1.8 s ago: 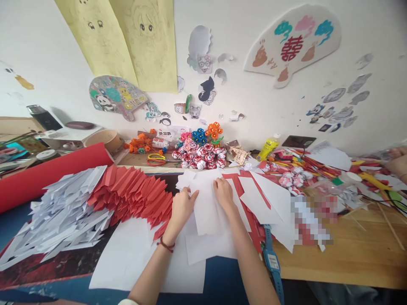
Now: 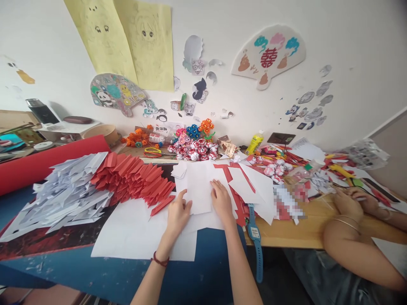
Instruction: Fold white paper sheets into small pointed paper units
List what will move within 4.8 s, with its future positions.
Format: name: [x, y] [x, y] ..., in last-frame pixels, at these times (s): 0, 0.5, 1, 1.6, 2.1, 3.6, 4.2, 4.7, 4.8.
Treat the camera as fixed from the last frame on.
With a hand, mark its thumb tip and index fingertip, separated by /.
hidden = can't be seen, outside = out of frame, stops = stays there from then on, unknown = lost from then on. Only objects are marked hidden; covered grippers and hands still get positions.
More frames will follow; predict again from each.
small white paper sheet: [199, 190] [200, 189] [192, 193] [202, 177] [200, 171] [210, 171] [202, 176] stops
left hand: [189, 201]/[188, 192] [188, 201]/[188, 199] [184, 200]/[184, 200] [199, 172]/[199, 171] [192, 164]/[191, 160] [205, 184]/[211, 167] [198, 170]/[198, 168] stops
right hand: [215, 190]/[210, 182] [215, 190]/[210, 181] [215, 187]/[210, 183] [216, 174]/[215, 173] [218, 171]/[217, 165] [213, 171]/[210, 173] [210, 174]/[207, 174] [213, 175]/[211, 179] [213, 174]/[212, 180]

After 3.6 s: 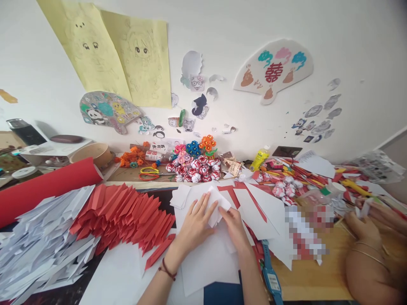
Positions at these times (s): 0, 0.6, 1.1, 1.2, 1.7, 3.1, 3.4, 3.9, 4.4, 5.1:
small white paper sheet: [216, 206] [207, 214] [208, 214] [208, 213] [208, 215] [208, 217] [208, 218] [207, 226] [208, 228] [210, 224]
left hand: [211, 223]/[217, 202] [202, 208]/[202, 202] [203, 206]/[202, 202] [203, 206]/[202, 202] [204, 208]/[203, 204] [205, 210]/[204, 208] [206, 210]/[205, 208] [198, 205]/[198, 211] [197, 205]/[195, 215] [199, 208]/[198, 217]
right hand: [220, 209]/[215, 208] [217, 214]/[212, 210] [220, 213]/[218, 218] [220, 213]/[219, 219] [220, 213]/[221, 220] [222, 212]/[222, 219] [223, 211]/[222, 217] [221, 214]/[220, 220] stops

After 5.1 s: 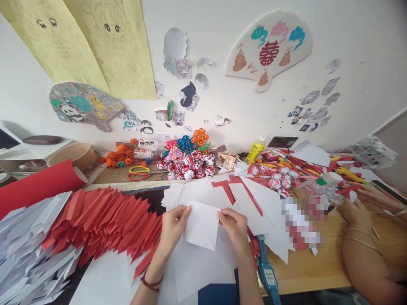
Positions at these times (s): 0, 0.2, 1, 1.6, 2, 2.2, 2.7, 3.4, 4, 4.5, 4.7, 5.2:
small white paper sheet: [202, 225] [201, 226] [207, 217] [206, 214] [204, 218] [201, 229] [202, 238] [202, 239] [210, 222] [209, 220] [206, 227] [199, 243]
left hand: [190, 208]/[190, 217] [190, 208]/[190, 216] [192, 209]/[191, 219] [189, 206]/[190, 214] [189, 207]/[191, 212] [194, 213]/[196, 222] [201, 215]/[205, 218] [198, 218]/[200, 223] [193, 217]/[195, 222] [192, 208]/[194, 208] [192, 208]/[192, 213] [198, 214]/[198, 221]
right hand: [218, 213]/[217, 220] [218, 213]/[217, 220] [224, 210]/[224, 217] [224, 209]/[224, 215] [218, 213]/[216, 214] [215, 211]/[213, 206] [209, 213]/[207, 219] [209, 214]/[206, 219] [222, 205]/[221, 210] [220, 204]/[220, 207] [215, 207]/[215, 210] [205, 222]/[205, 227]

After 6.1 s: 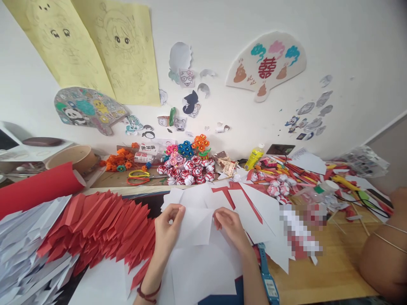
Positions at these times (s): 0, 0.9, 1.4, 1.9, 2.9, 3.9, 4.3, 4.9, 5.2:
small white paper sheet: [195, 226] [203, 234] [211, 226] [214, 225] [208, 225] [204, 212] [203, 239] [213, 231] [207, 231]
left hand: [183, 209]/[183, 212] [194, 215]/[196, 216] [192, 221]/[202, 211] [193, 226]/[206, 216] [190, 201]/[184, 189] [206, 220]/[208, 212] [206, 220]/[206, 219] [203, 219]/[201, 221] [198, 210]/[197, 211]
right hand: [217, 215]/[215, 220] [212, 217]/[214, 224] [224, 210]/[229, 221] [227, 210]/[232, 220] [220, 220]/[216, 217] [214, 218]/[216, 209] [211, 221]/[209, 216] [219, 211]/[220, 210] [217, 214]/[217, 213]

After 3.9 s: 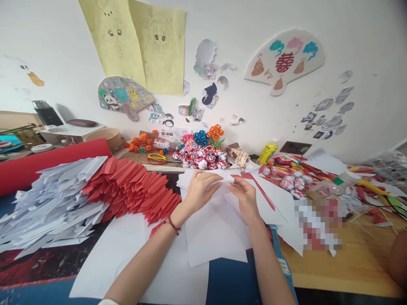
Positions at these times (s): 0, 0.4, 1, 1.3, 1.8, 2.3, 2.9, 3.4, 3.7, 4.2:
small white paper sheet: [219, 179] [217, 203] [227, 200] [220, 200] [217, 205] [212, 206] [211, 199] stops
left hand: [222, 184]/[223, 180] [221, 186]/[221, 187] [217, 187]/[215, 190] [213, 180]/[211, 183] [219, 185]/[216, 184] [215, 185]/[206, 191] [210, 178]/[206, 182] [212, 178]/[208, 181] stops
right hand: [229, 184]/[230, 179] [226, 186]/[223, 184] [233, 183]/[233, 184] [231, 184]/[230, 186] [225, 191]/[223, 193] [225, 196]/[225, 199] [229, 195]/[229, 198] stops

